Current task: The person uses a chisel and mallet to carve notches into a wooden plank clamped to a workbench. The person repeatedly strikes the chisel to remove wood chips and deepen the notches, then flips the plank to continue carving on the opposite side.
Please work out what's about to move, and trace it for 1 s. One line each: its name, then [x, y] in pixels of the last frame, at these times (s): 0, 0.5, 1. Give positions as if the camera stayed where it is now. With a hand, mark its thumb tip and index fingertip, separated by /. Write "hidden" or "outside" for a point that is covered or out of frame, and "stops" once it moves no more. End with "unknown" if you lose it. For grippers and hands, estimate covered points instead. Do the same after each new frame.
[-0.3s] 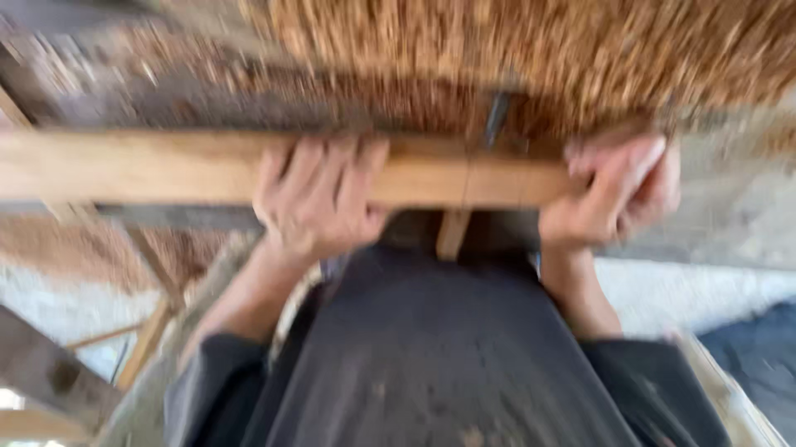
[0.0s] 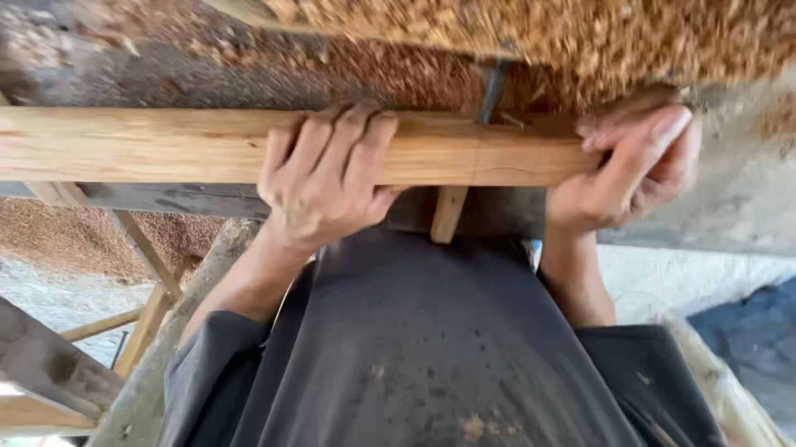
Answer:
left hand: [384, 183]/[379, 139] [406, 183]/[396, 128] [387, 167]/[374, 118]
right hand: [660, 162]/[614, 171] [660, 149]/[611, 154] [676, 141]/[612, 157]

